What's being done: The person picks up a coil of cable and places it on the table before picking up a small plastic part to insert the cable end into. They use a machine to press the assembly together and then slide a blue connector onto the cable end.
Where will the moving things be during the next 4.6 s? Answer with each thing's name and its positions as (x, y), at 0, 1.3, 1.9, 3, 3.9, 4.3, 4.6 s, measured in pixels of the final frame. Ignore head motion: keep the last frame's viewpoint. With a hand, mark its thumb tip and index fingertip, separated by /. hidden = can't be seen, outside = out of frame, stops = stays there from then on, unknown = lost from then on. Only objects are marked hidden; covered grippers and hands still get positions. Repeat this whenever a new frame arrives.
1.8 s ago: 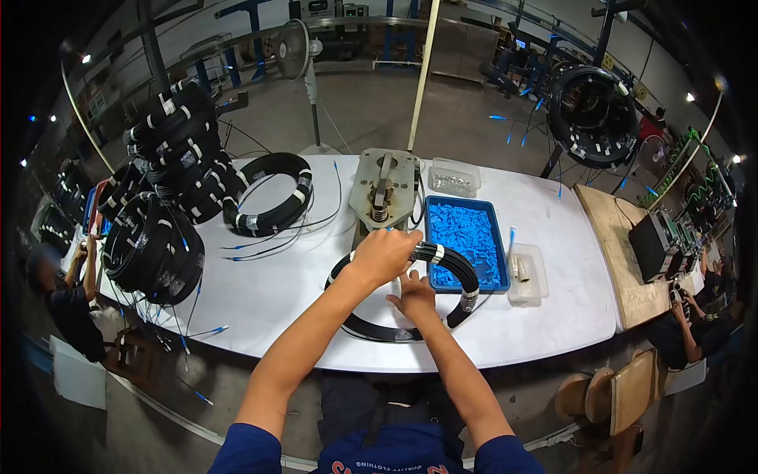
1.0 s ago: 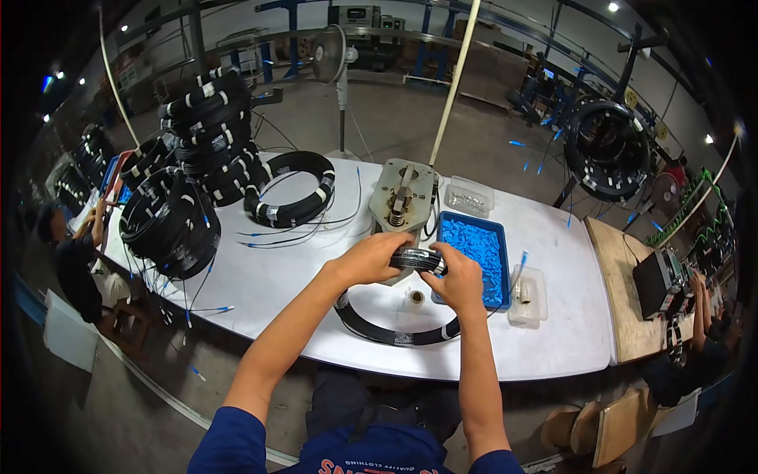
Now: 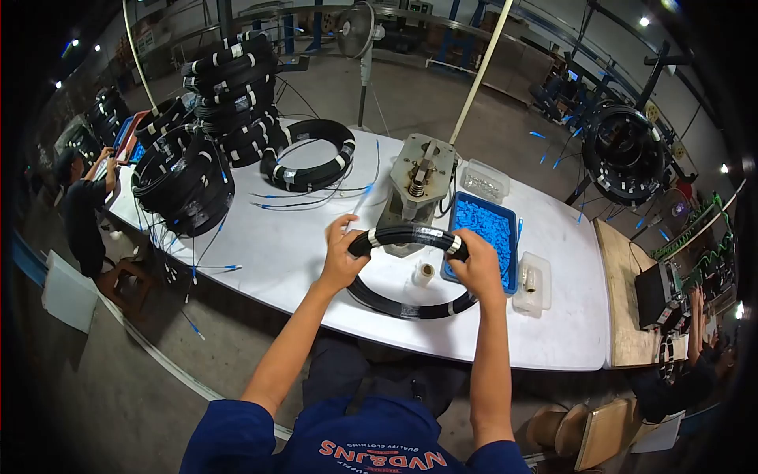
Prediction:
thin black cable coil: (411, 273) (407, 260) (397, 261) (419, 282) (451, 265) (506, 288) (535, 305)
left hand: (368, 255)/(367, 239) (370, 238)/(355, 220) (349, 258)/(334, 242) (369, 275)/(363, 271) (349, 265)/(364, 261) (433, 277)/(423, 260) (472, 289)/(464, 275)
right hand: (452, 258)/(455, 240) (450, 254)/(485, 227) (449, 270)/(467, 266) (456, 304)/(465, 306) (504, 321)/(512, 307) (519, 344)/(535, 341) (535, 357)/(546, 356)

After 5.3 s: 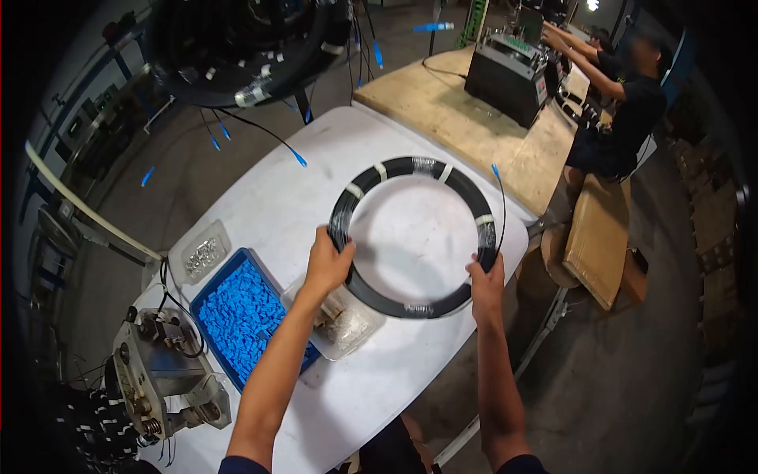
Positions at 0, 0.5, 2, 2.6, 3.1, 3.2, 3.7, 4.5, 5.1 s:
thin black cable coil: (412, 237) (423, 215) stops
small roll of clear film: hidden hidden (247, 431) (226, 464) (231, 467) (234, 468) (237, 465) (279, 453) (350, 401)
left hand: (351, 243)/(337, 232) (371, 215)/(358, 208) (254, 446)/(246, 439) (235, 472)/(218, 455) (227, 467)/(228, 461) (227, 467)/(230, 461) (230, 469)/(234, 462) (268, 453)/(264, 451) (339, 418)/(328, 395)
right hand: (471, 266)/(481, 249) (468, 242)/(488, 231) (250, 440)/(244, 417) (229, 462)/(225, 458) (232, 467)/(231, 463) (233, 468)/(233, 465) (237, 465)/(238, 462) (280, 448)/(279, 437) (343, 412)/(355, 389)

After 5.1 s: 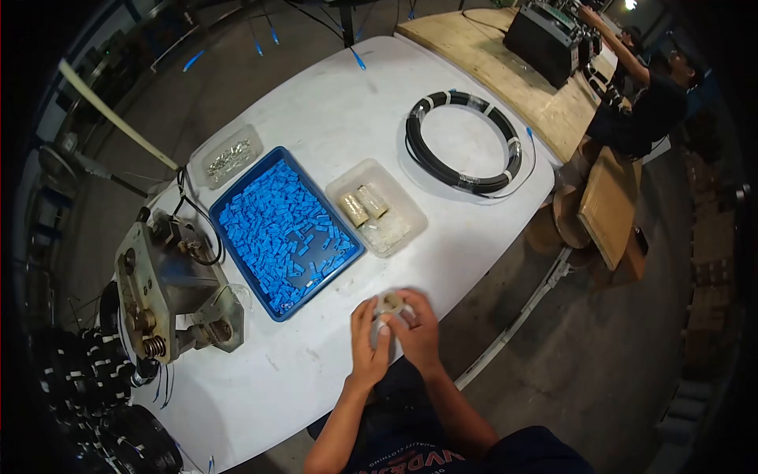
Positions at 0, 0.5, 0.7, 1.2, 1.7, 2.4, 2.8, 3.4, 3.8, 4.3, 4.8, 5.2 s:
small roll of clear film: (392, 306) (449, 225) stops
thick black cable coil: (123, 334) (123, 334) (123, 334) (123, 334) (123, 334) (123, 334) (123, 334) (127, 339) (125, 344) (152, 406) (186, 452) (178, 457)
left hand: (381, 324)/(369, 299) (448, 257)/(436, 222) (448, 255)/(435, 219) (421, 287)/(410, 260) (307, 381)/(295, 372) (228, 461)/(225, 457) (159, 417)/(156, 414) (134, 371)/(132, 382) (136, 383)/(134, 390) (192, 450)/(184, 453) outside outside
right hand: (383, 319)/(398, 293) (446, 239)/(459, 215) (442, 241)/(458, 216) (453, 269)/(468, 248) (326, 360)/(323, 351) (225, 423)/(223, 415) (144, 356)/(143, 350) (137, 319)/(135, 305) (140, 328)/(135, 305) (166, 404)/(148, 372) outside/(202, 451) (243, 472)/(219, 448)

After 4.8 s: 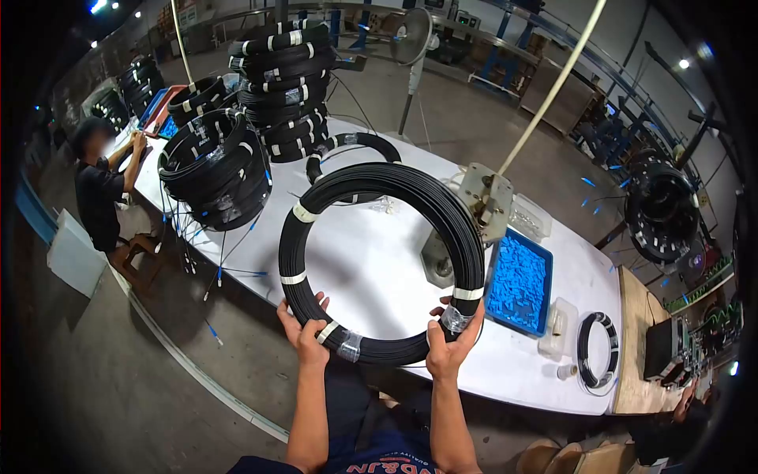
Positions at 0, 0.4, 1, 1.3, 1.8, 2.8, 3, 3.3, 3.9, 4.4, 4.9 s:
thick black cable coil: (381, 263) (419, 260) (407, 296) (410, 292) (414, 298) (435, 298) (434, 301) (436, 299) (430, 302) (428, 308) (415, 293)
left hand: (320, 327)/(292, 295) (337, 298)/(319, 278) (351, 304)/(342, 291) (352, 301)/(348, 286) (358, 300)/(355, 286) (349, 285)/(330, 280) (342, 281)/(364, 284) (347, 266)/(371, 277) (332, 279)/(358, 288) (315, 276)/(343, 273) (307, 272)/(336, 277)
right hand: (434, 324)/(472, 292) (475, 333)/(522, 308) (447, 334)/(472, 319) (447, 335)/(471, 322) (472, 372)/(483, 371) (475, 335)/(482, 331) (475, 337)/(482, 332) (482, 336)/(488, 324) (517, 316)/(516, 304) (553, 306)/(539, 308) (545, 286)/(531, 286)

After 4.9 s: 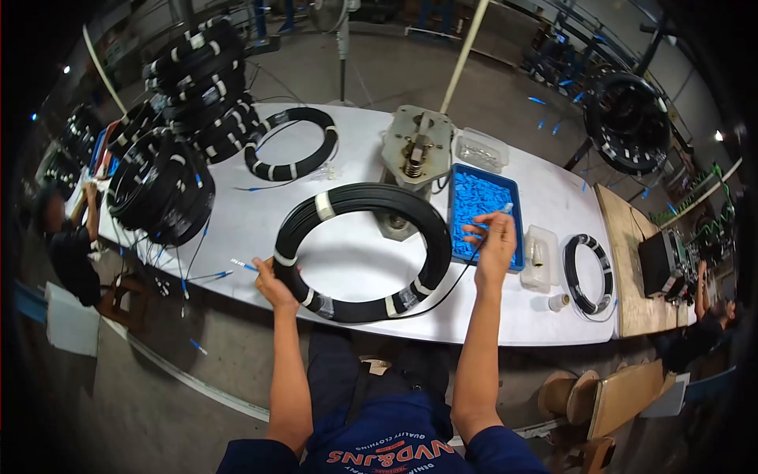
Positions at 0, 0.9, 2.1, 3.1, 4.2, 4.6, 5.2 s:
thick black cable coil: (362, 252) (366, 254) (368, 297) (373, 300) (374, 294) (378, 310) (377, 297)
left hand: (253, 259)/(284, 257) (256, 257)/(285, 254) (336, 258)/(331, 237) (391, 247)/(392, 240) (377, 234)/(377, 232) (364, 249)/(363, 248) (383, 221)/(382, 219)
right hand: (501, 215)/(487, 218) (461, 242)/(450, 241) (432, 260)/(432, 259) (398, 249)/(399, 242) (404, 240)/(408, 237) (396, 253)/(398, 248) (413, 232)/(412, 225)

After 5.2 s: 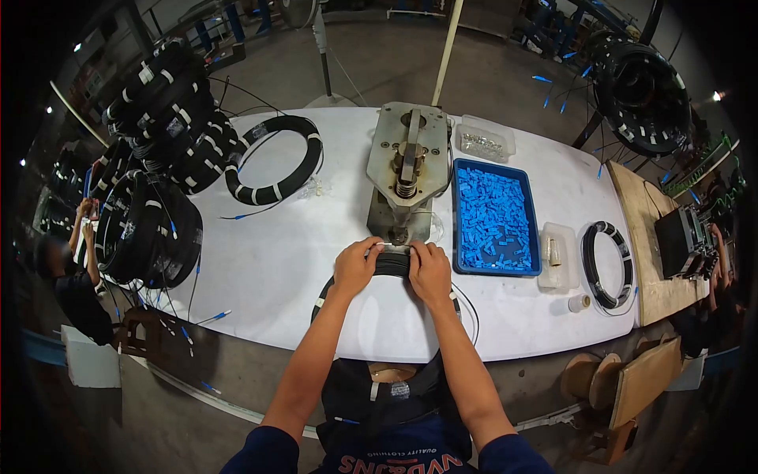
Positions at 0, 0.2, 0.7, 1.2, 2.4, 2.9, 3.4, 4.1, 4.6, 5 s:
left hand: (380, 243)/(379, 240) (381, 242)/(381, 244) (369, 258)/(368, 257) (383, 238)/(382, 237) (386, 238)/(382, 244) (386, 233)/(383, 237) stops
right hand: (415, 252)/(413, 244) (412, 250)/(413, 250) (402, 262)/(404, 260) (416, 245)/(416, 244) stops

